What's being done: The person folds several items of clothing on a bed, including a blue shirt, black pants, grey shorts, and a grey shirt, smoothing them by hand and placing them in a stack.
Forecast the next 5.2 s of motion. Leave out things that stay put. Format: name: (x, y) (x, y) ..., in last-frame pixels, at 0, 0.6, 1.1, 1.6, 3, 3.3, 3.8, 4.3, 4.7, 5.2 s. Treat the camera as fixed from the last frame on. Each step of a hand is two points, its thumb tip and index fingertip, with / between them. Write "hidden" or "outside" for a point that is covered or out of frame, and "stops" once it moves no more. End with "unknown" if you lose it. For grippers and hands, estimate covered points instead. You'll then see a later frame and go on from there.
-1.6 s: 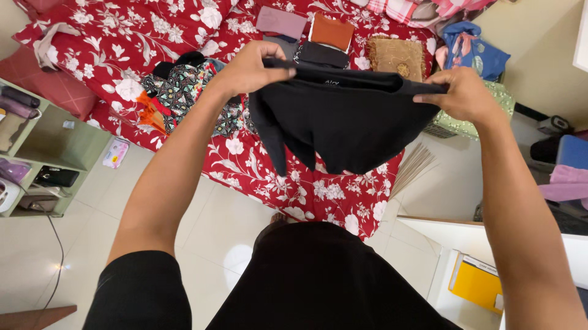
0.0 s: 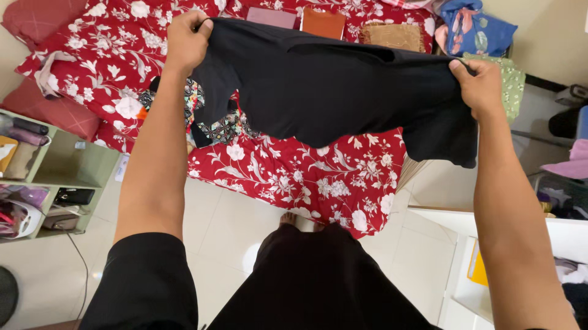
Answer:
black T-shirt: (335, 92) (398, 97) (344, 118) (327, 154) (341, 163) (342, 160) (320, 149) (321, 141) (324, 142) (322, 135)
left hand: (209, 23)/(210, 31) (298, 32)/(296, 38) (293, 68)/(297, 68) (270, 134)/(270, 127) (300, 231)/(301, 235) (304, 231)/(303, 235) (266, 158)/(268, 157) (272, 160)/(261, 161) (270, 141)/(263, 144) (279, 147)/(268, 146)
right hand: (452, 63)/(451, 74) (496, 138)/(500, 146) (325, 191)/(325, 179) (324, 203)/(324, 198) (403, 191)/(406, 190) (402, 192)/(403, 192) (382, 159)/(381, 155) (379, 148)/(381, 147) stops

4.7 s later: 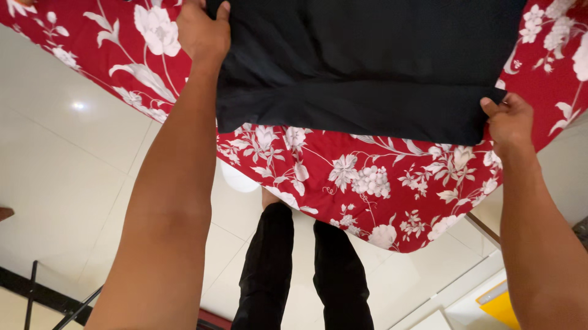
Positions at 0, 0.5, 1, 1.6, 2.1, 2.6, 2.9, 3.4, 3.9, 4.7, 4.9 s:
black T-shirt: (363, 50) (367, 28) (359, 35) (363, 26) (367, 35) (357, 23) (325, 21) (324, 11) (328, 17) (325, 9) (327, 14)
left hand: (229, 9)/(210, 13) (249, 33)/(222, 22) outside (231, 95)/(219, 90) (288, 102)/(288, 80) (258, 120)/(244, 78) (213, 96)/(193, 75) (218, 97)/(210, 94) (204, 103)/(198, 102) (274, 108)/(273, 85) (295, 110)/(292, 76)
right hand: (484, 102)/(487, 100) (480, 104)/(481, 100) (482, 100)/(485, 96) (486, 143)/(496, 139) (428, 117)/(431, 95) (340, 104)/(351, 74) (298, 31)/outside outside (267, 56)/(265, 17) (385, 118)/(397, 85) (422, 107)/(445, 78)

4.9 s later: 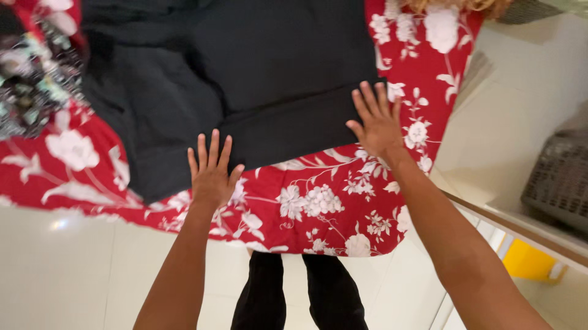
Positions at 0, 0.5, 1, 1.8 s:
black T-shirt: (234, 78) (250, 69) (244, 77) (245, 86)
left hand: (240, 165)/(227, 137) (198, 156)/(201, 148) (193, 152)/(201, 146) (159, 123)/(196, 121)
right hand: (349, 122)/(356, 92) (226, 80)/(227, 57) (227, 71)/(206, 49) (216, 100)/(205, 79)

